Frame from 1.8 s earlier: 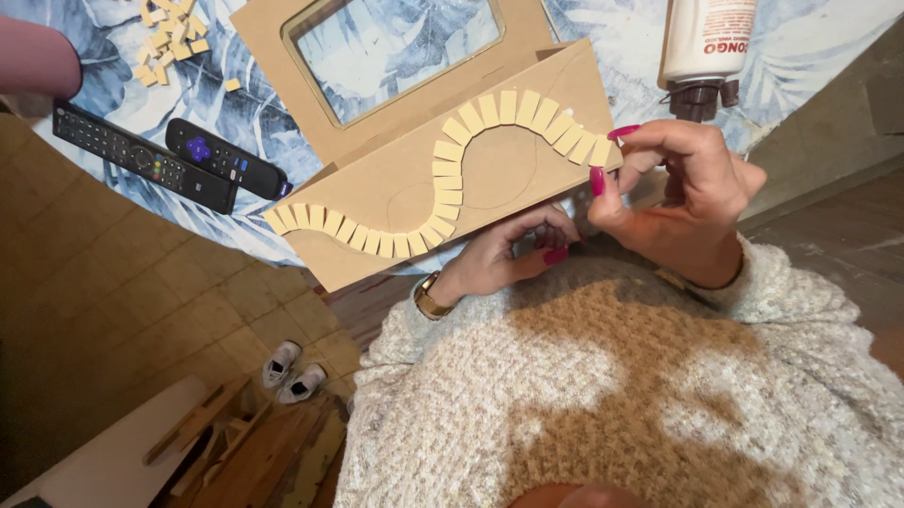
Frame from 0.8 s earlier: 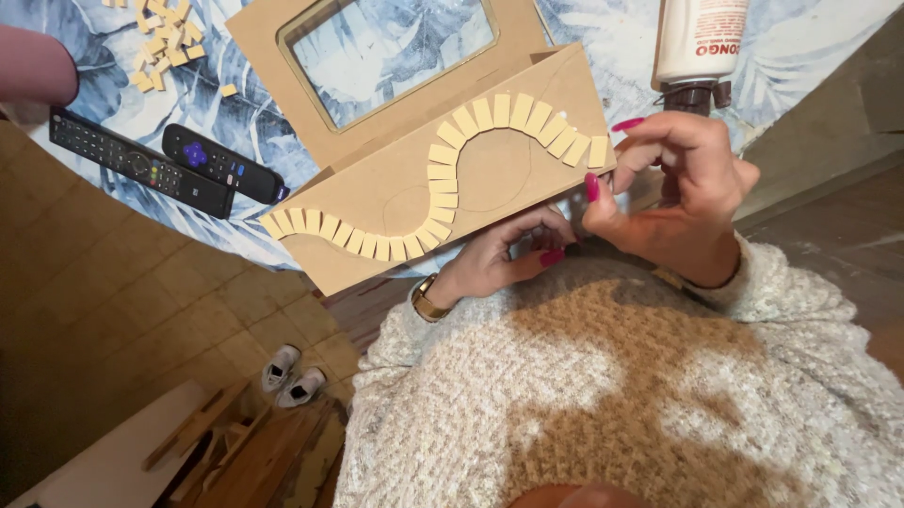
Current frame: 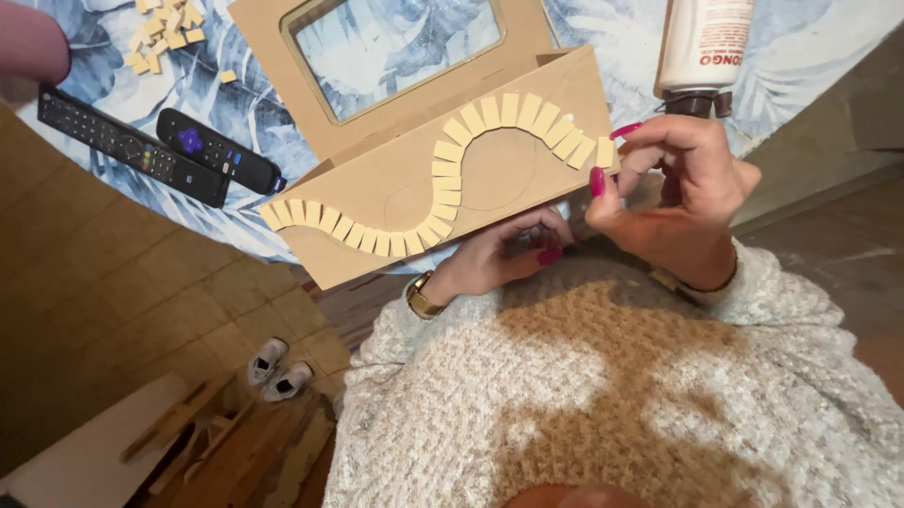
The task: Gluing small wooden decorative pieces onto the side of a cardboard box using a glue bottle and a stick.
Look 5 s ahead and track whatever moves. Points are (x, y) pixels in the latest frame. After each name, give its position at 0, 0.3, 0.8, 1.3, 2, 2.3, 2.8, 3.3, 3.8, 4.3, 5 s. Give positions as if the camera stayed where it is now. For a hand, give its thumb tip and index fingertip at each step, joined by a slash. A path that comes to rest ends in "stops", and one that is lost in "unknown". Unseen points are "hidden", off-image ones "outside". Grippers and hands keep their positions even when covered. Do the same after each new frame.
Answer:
right hand: (601, 172)/(638, 133) (601, 174)/(633, 135) (604, 172)/(633, 136) (605, 171)/(634, 135) (579, 173)/(621, 133) (574, 172)/(616, 133) (586, 169)/(616, 130) (592, 173)/(619, 131) (596, 167)/(619, 128) (614, 170)/(633, 127) (607, 166)/(626, 124)

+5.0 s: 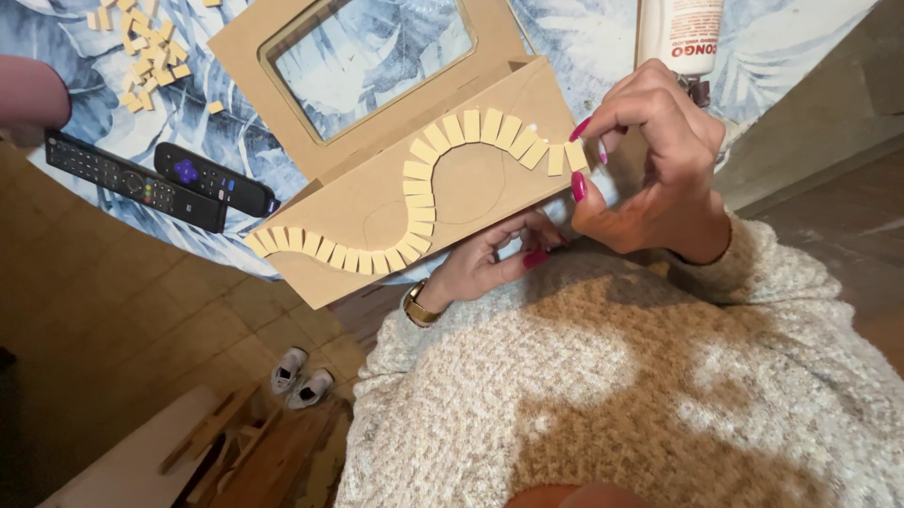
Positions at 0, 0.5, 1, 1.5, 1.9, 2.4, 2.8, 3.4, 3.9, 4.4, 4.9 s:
cardboard box with window lid: (405, 168) (405, 168) (405, 168) (405, 168) (405, 168) (405, 168) (405, 168) (405, 168) (405, 168) (355, 198) (375, 220)
small wooden tile: (534, 154) (534, 154) (534, 154) (542, 154) (544, 155) (548, 155) (551, 157) (553, 156) (527, 167) stops
left hand: (540, 259)/(555, 240) (541, 263)/(556, 242) (541, 264)/(558, 239) (545, 271)/(563, 243) (544, 273)/(564, 245) (550, 270)/(565, 244) (550, 270)/(568, 242) (552, 270)/(568, 244) (553, 275)/(569, 242) (370, 347)/(398, 308) (375, 266)/(320, 245)
right hand: (581, 165)/(595, 122) (559, 175)/(584, 123) (554, 176)/(580, 127) (546, 163)/(577, 131) (545, 162)/(575, 129) (549, 162)/(575, 129) (550, 167)/(576, 132) (549, 168)/(575, 132) (554, 170)/(598, 124) (501, 229)/(520, 57) (463, 233)/(494, 123)

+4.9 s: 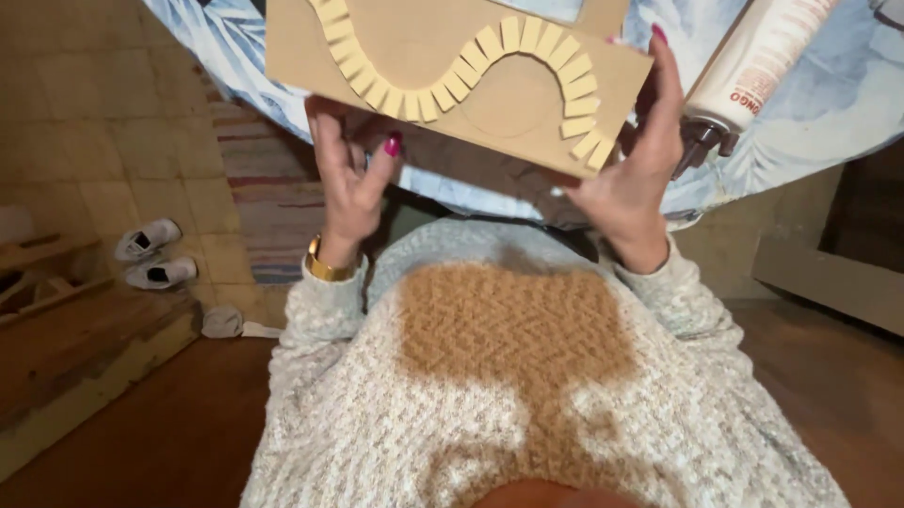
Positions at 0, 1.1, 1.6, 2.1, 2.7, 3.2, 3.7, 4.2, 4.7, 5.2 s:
cardboard box with window lid: (460, 78) (455, 43) stops
thin wooden stick: (723, 42) (738, 83) (751, 123) (733, 167) (724, 176) stops
small wooden tile: (578, 127) (578, 127) (578, 127) (567, 151) (567, 151) (569, 149) (569, 146) (566, 145) stops
left hand: (392, 142)/(348, 84) (526, 206)/(517, 134) (530, 207)/(520, 122) (528, 206)/(519, 127) (529, 203)/(517, 126) (535, 201)/(520, 130) (529, 206)/(522, 149) (528, 204)/(525, 147) (528, 200)/(529, 139) (524, 196)/(531, 142)
right hand: (523, 147)/(654, 44) (701, 151)/(708, 155) (693, 134)/(701, 113) (678, 174)/(642, 142) (657, 171)/(629, 142) (665, 169)/(640, 136) (658, 172)/(622, 160) stops

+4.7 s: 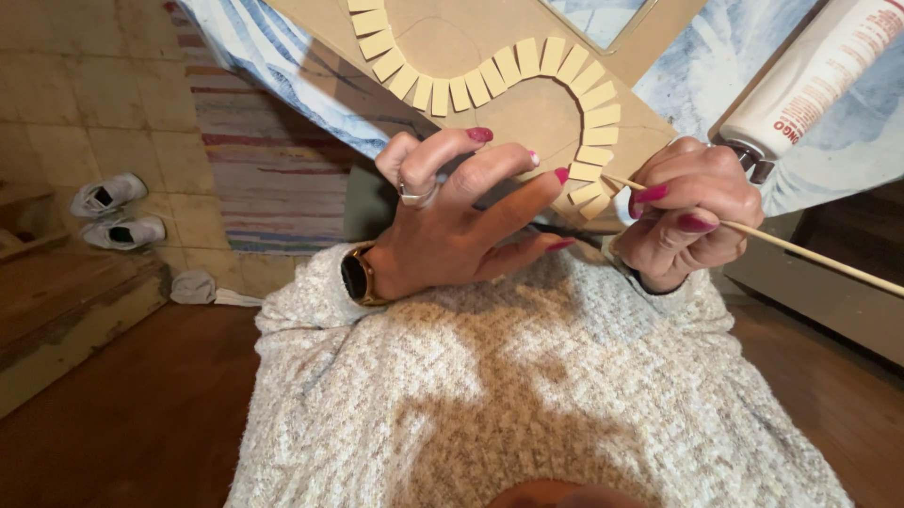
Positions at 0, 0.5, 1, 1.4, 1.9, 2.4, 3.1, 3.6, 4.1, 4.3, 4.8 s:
left hand: (545, 240)/(555, 180) (539, 234)/(557, 182) (538, 232)/(557, 185) (544, 230)/(559, 187) (537, 228)/(559, 187) (536, 228)/(557, 187) (543, 226)/(558, 186) (546, 256)/(566, 214) (543, 254)/(565, 202) stops
right hand: (695, 234)/(637, 204) (698, 227)/(641, 198) (701, 227)/(641, 199) (705, 228)/(642, 201) (702, 226)/(643, 202) (701, 229)/(643, 201) (702, 224)/(643, 200) (716, 220)/(659, 187) (703, 225)/(656, 196) (703, 227)/(660, 192) (703, 227)/(668, 191)

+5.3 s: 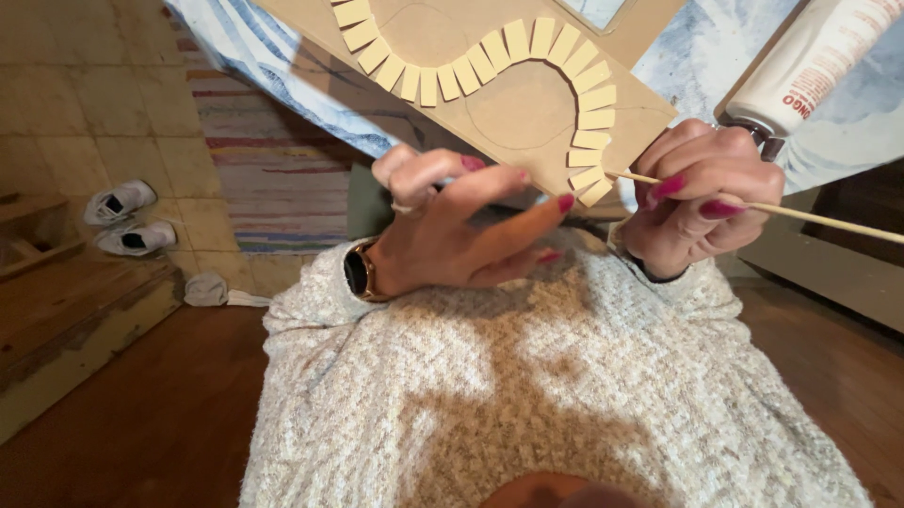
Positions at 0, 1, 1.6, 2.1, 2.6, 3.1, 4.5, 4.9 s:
thin wooden stick: (773, 209) (784, 204) (789, 205) (788, 208) (783, 205) (822, 181) (825, 174) (822, 188)
small wooden tile: (595, 192) (601, 188) (606, 188) (606, 191) (602, 190) (614, 184) (625, 185) (628, 199)
left hand: (548, 253)/(564, 210) (560, 262)/(577, 215) (548, 245)/(579, 217) (554, 243)/(583, 219) (554, 254)/(579, 219) (560, 260)/(569, 239) (573, 248)/(600, 210) (573, 260)/(587, 209)
right hand: (721, 222)/(660, 197) (735, 210)/(687, 178) (735, 215)/(685, 187) (734, 215)/(683, 188) (741, 209)/(685, 183) (822, 206)/(789, 161) (777, 194)/(724, 164) (779, 200)/(733, 171)

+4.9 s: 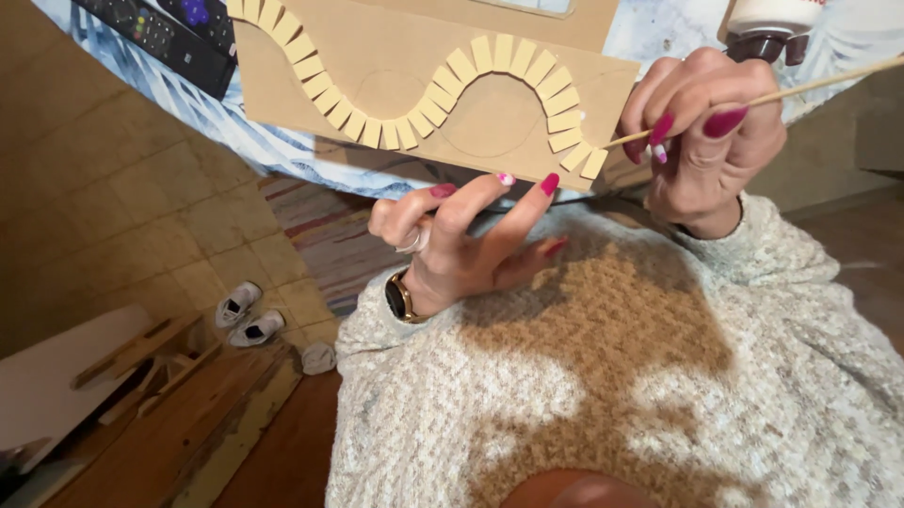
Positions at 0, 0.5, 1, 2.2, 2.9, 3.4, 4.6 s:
thin wooden stick: (771, 97) (760, 110) (760, 111) (744, 127) (744, 130) (751, 126) (757, 139)
left hand: (556, 242)/(549, 192) (557, 239)/(550, 190) (555, 235)/(553, 189) (547, 240)/(528, 176) (546, 237)/(531, 174) (546, 239)/(537, 181) (555, 238)/(522, 161)
right hand: (724, 125)/(682, 109) (710, 133)/(665, 119) (700, 136)/(661, 118) (690, 147)/(650, 127) (689, 146)/(649, 126) (696, 149)/(659, 125) (695, 155)/(664, 117)

